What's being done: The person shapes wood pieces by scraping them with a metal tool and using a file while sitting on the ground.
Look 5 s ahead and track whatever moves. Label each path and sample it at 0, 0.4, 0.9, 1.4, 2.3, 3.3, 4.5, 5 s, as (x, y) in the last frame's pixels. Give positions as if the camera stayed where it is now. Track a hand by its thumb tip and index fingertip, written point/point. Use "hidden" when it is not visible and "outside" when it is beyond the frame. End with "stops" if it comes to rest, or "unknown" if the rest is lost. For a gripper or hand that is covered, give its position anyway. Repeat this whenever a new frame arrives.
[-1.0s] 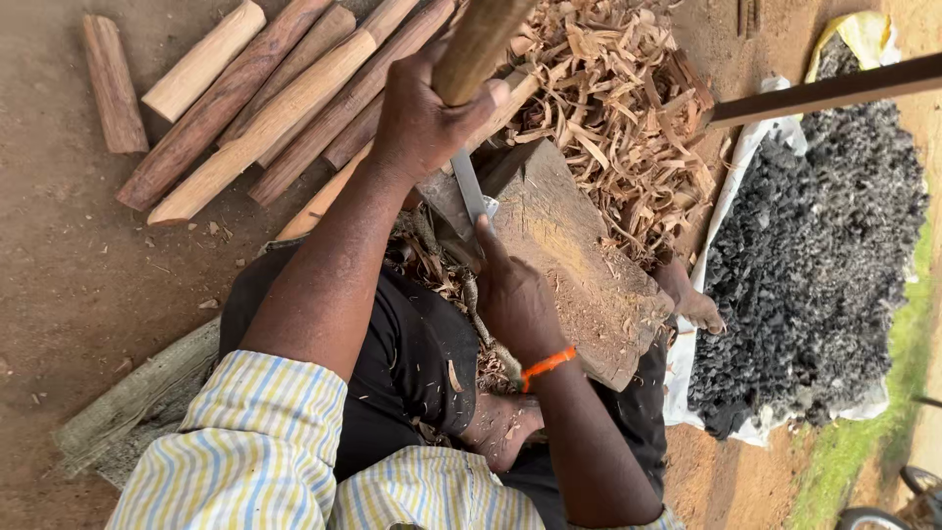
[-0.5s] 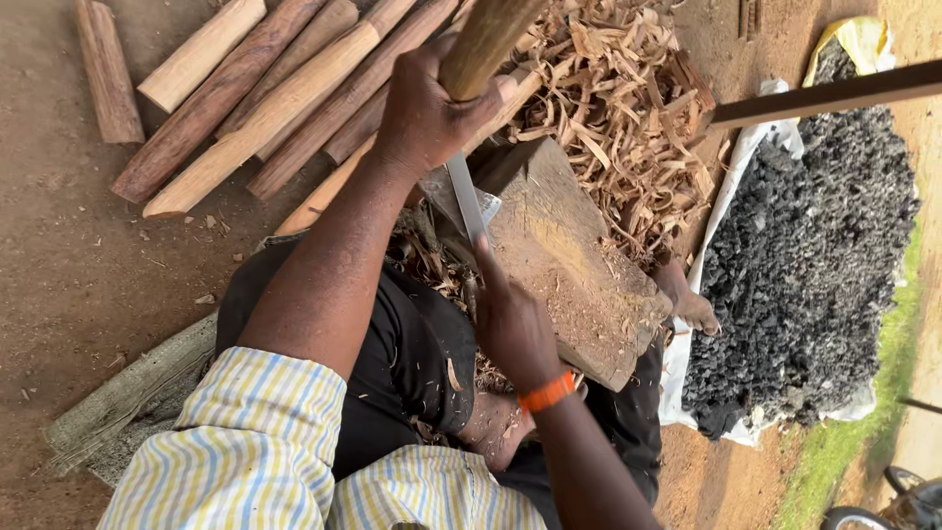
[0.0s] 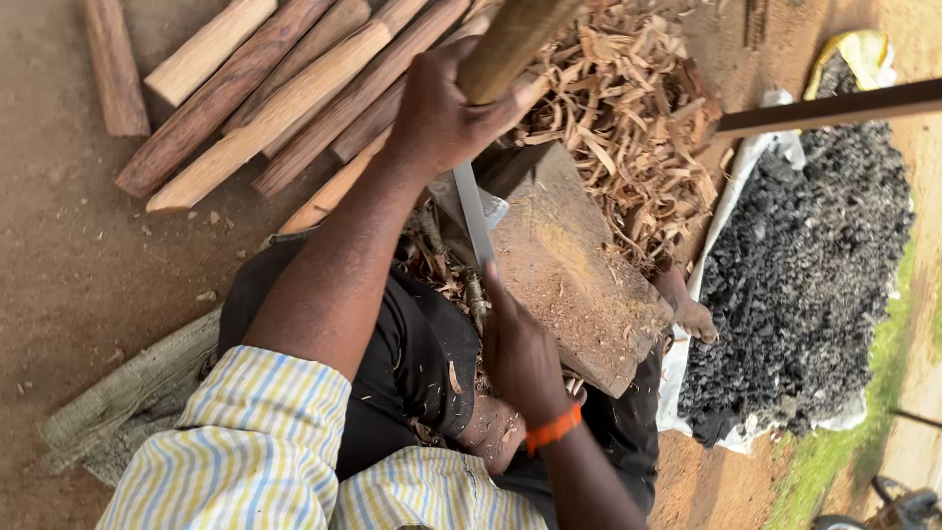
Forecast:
adze with long wooden handle: (496, 62) (478, 62) (481, 61) (485, 67) (483, 63) (470, 58) (476, 50) (478, 64)
flat metal file: (474, 215) (475, 199) (476, 212) (471, 235) (472, 229) (483, 186) (463, 222) (463, 238)
right hand: (488, 305)/(492, 258) (489, 280)/(490, 237) (495, 303)/(499, 255) (488, 323)/(494, 269) (496, 308)/(497, 262) (506, 264)/(500, 215) (491, 315)/(490, 272) (482, 335)/(492, 282)

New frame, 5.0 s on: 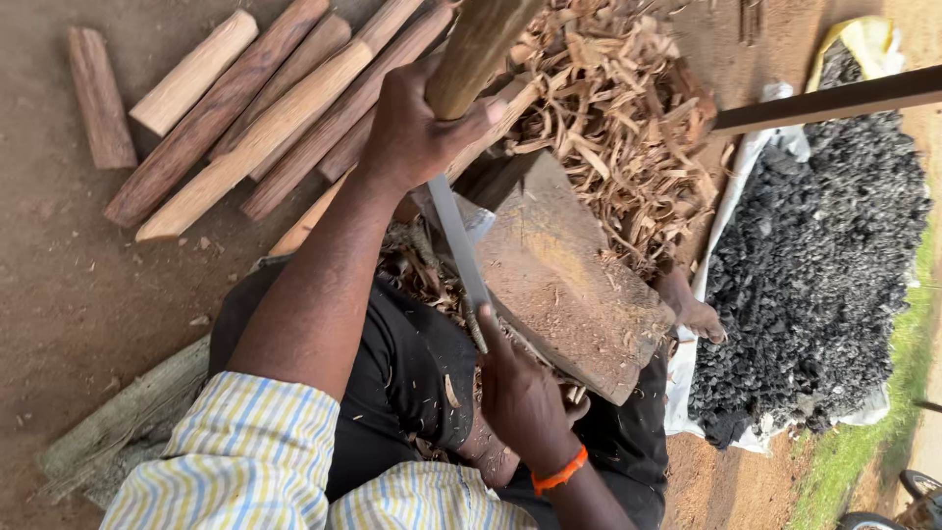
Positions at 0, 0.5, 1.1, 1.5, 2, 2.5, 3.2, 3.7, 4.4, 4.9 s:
adze with long wooden handle: (464, 77) (463, 70) (451, 56) outside (419, 189) (353, 193) (361, 189) (408, 172) (573, 410) (503, 318)
flat metal file: (461, 247) (466, 237) (519, 162) (564, 365) (560, 349) (544, 324) (547, 323) (572, 335) (632, 417) (538, 332)
left hand: (494, 109)/(481, 77) (497, 106)/(484, 71) (493, 106)/(475, 90) (461, 67)/(434, 34) (447, 196)/(439, 235) (391, 209)/(390, 241) (409, 208)/(401, 238) (469, 246)/(443, 259) (597, 393)/(603, 379) (516, 354)/(556, 312)
right hand: (484, 344)/(491, 290) (495, 320)/(493, 273) (523, 285)/(534, 243) (534, 410)/(574, 379) (498, 400)/(566, 388) (436, 362)/(485, 334) (454, 353)/(504, 322) (481, 373)/(552, 339) outside/(626, 469) (470, 412)/(484, 366)

